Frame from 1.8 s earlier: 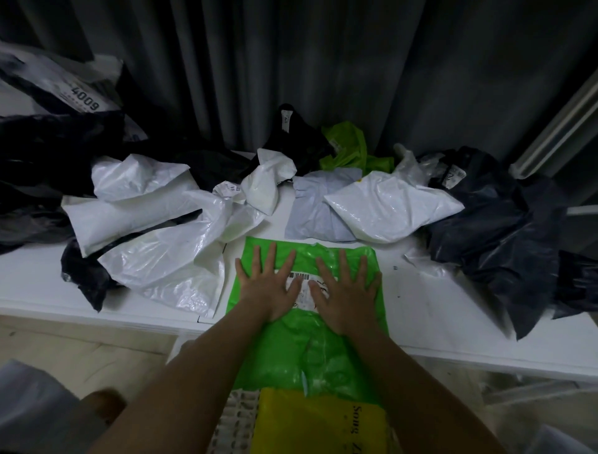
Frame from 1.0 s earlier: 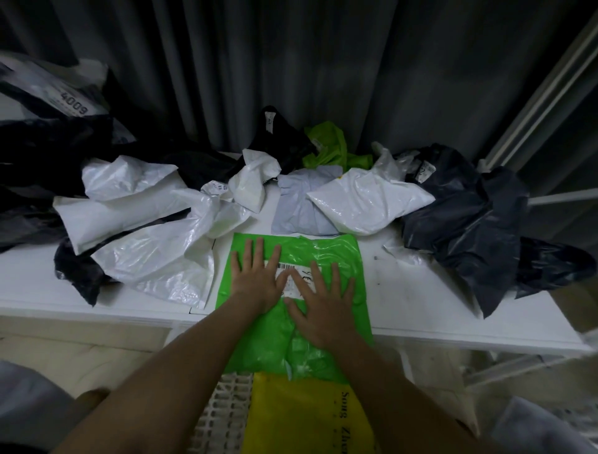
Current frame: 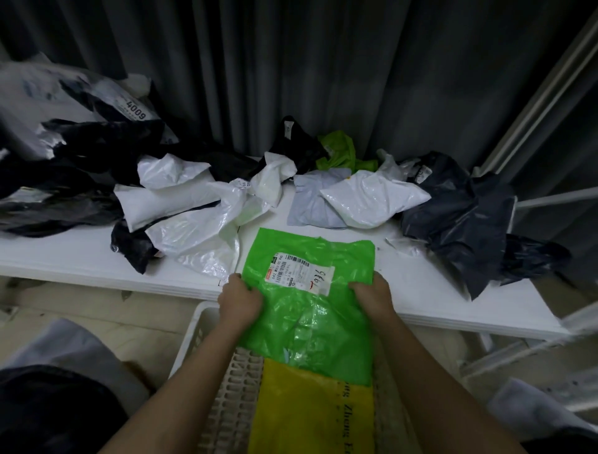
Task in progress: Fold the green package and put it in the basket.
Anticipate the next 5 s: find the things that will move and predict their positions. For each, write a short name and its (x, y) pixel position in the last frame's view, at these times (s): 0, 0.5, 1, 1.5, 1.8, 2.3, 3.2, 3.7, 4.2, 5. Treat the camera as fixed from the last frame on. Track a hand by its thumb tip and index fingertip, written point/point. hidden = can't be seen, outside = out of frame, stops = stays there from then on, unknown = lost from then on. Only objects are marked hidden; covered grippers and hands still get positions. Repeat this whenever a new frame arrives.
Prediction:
bright green mailer with white label: (308, 304) (317, 229) (311, 241) (311, 241) (311, 241) (311, 241) (289, 261) stops
white mailer with red-marked label: (206, 228) (206, 228) (206, 228) (206, 228) (206, 228) (200, 222) (217, 230) (245, 218) (268, 214) (286, 199)
left hand: (253, 291)/(243, 282) (304, 251)/(295, 219) (310, 258)/(302, 231) (305, 263)/(296, 234) (307, 262)/(297, 237) (222, 223)/(209, 205) (210, 225)/(221, 209) (233, 216)/(248, 202) (251, 198)/(268, 189) (211, 148)/(245, 170)
right hand: (349, 285)/(355, 276) (363, 214)/(375, 204) (308, 256)/(316, 229) (306, 258)/(315, 232) (313, 253)/(321, 232) (285, 301)/(291, 251) (286, 308)/(269, 274) (316, 210)/(318, 204) (318, 224)/(312, 207) (342, 154)/(339, 164)

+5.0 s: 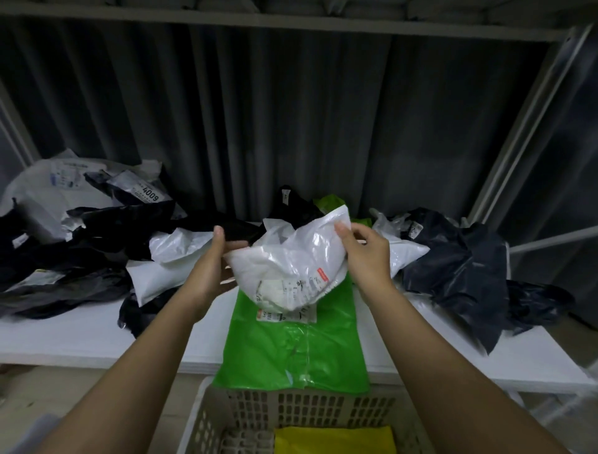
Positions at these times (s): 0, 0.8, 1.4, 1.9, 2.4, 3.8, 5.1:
white mailer with red-marked label: (290, 266) (286, 301) (288, 310) (290, 313) stops
left hand: (220, 225)/(250, 241) (256, 276)/(250, 289) (248, 289)/(236, 297) (289, 305)/(284, 286) (289, 306)/(287, 284) (295, 305)/(292, 284) (295, 308)/(292, 286)
right hand: (337, 222)/(336, 230) (340, 271)/(341, 267) (283, 299)/(289, 282) (292, 306)/(290, 284) (292, 311)/(297, 287) (301, 309)/(301, 287) (301, 312)/(301, 291)

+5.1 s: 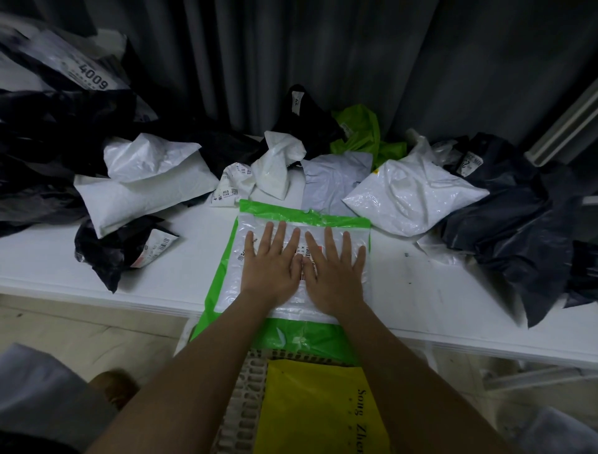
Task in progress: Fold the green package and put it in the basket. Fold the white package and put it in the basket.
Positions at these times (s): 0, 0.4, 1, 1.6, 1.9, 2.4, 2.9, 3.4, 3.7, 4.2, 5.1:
bright green mailer with white label: (293, 278) (293, 278) (293, 278) (293, 278) (293, 278) (293, 278) (293, 278) (299, 287) (289, 357) outside (339, 450)
white mailer with red-marked label: (296, 267) (296, 267) (296, 267) (296, 267) (296, 267) (296, 267) (296, 267) (299, 270) (296, 319) (327, 407) (333, 417)
left hand: (300, 255)/(297, 224) (299, 256)/(296, 225) (298, 255)/(296, 226) (299, 255)/(296, 227) (298, 255)/(297, 229) (297, 256)/(297, 230) (296, 255)/(296, 230) (241, 255)/(215, 240) (232, 304)/(219, 304) (268, 425)/(256, 410) (316, 335)/(309, 336)
right hand: (306, 260)/(308, 231) (306, 261)/(309, 231) (304, 260)/(308, 237) (304, 260)/(308, 238) (303, 260)/(306, 238) (303, 260)/(304, 237) (305, 276)/(308, 252) (348, 266)/(371, 249) (359, 319)/(355, 307) (408, 438)/(409, 391) (365, 316)/(370, 301)

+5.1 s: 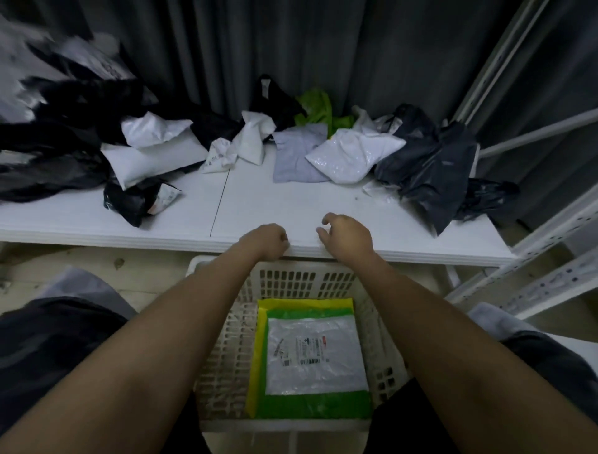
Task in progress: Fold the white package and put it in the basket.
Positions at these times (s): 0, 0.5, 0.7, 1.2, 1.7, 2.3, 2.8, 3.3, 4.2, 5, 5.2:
white mailer with yellow-marked label: (353, 155) (353, 155) (349, 154) (353, 152) (296, 134) (271, 192) (269, 199) (271, 194) (265, 202) (269, 196) (272, 196)
left hand: (287, 240)/(283, 246) (297, 165)/(294, 159) (307, 154)/(307, 156) (316, 161)/(318, 171) (270, 116)/(262, 113) (232, 204)/(243, 183) (223, 200)/(229, 187) (263, 175)/(264, 152) (225, 169)/(227, 168) (265, 165)/(264, 152) (263, 168)/(268, 170)
right hand: (320, 224)/(325, 218) (344, 161)/(344, 147) (359, 154)/(364, 118) (376, 124)/(371, 114) (331, 124)/(333, 122) (292, 180)/(298, 172) (286, 165)/(280, 165) (286, 166)/(282, 169) (272, 169)/(270, 168) (292, 208)/(267, 183) (277, 202)/(262, 171)

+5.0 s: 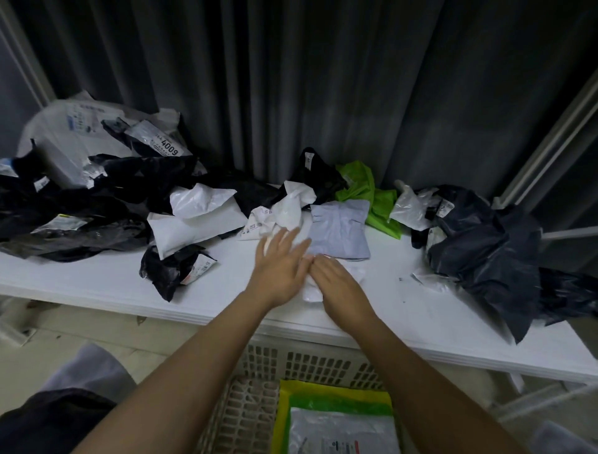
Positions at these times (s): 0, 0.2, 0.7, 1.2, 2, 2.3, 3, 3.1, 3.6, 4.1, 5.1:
white mailer with yellow-marked label: (309, 280) (311, 279) (311, 282) (311, 298) (317, 297) (312, 296) stops
left hand: (309, 252)/(308, 234) (306, 252)/(309, 251) (306, 263)/(311, 276) (313, 290)/(311, 273) (318, 286)/(313, 264) (313, 287)/(303, 267) (313, 284)/(298, 266) (313, 283)/(299, 263) (307, 284)/(299, 261) (305, 286)/(299, 261) (304, 288)/(301, 263)
right hand: (334, 297)/(308, 266) (318, 289)/(304, 253) (310, 273)/(305, 257) (317, 296)/(315, 274) (343, 291)/(367, 271) (351, 303)/(361, 282) (363, 292)/(364, 276) (339, 282)/(336, 266) (313, 287)/(312, 266) (311, 290)/(315, 266) (310, 293)/(313, 268)

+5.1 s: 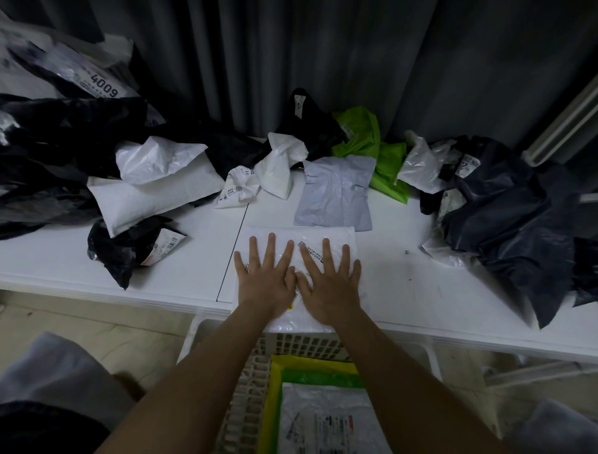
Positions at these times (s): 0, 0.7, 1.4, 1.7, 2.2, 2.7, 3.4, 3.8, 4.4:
white mailer with yellow-marked label: (298, 278) (299, 282) (335, 385) (335, 411) stops
pale lavender-gray mailer: (335, 192) (335, 192) (335, 192) (335, 192) (335, 192) (337, 193) (322, 256) (318, 262) (317, 262)
left hand: (293, 266)/(289, 236) (273, 269)/(232, 247) (300, 422)/(283, 404) (315, 423)/(296, 373) (320, 251)/(319, 240) (318, 228)/(294, 198) (281, 249)/(268, 248) (314, 240)/(308, 215) (320, 250)/(321, 221)
right hand: (300, 274)/(304, 241) (307, 279)/(354, 245) (399, 412)/(413, 370) (375, 399)/(387, 357) (355, 253)/(359, 231) (348, 224)/(380, 191) (351, 262)/(363, 245) (316, 239)/(313, 212) (325, 247)/(325, 220)

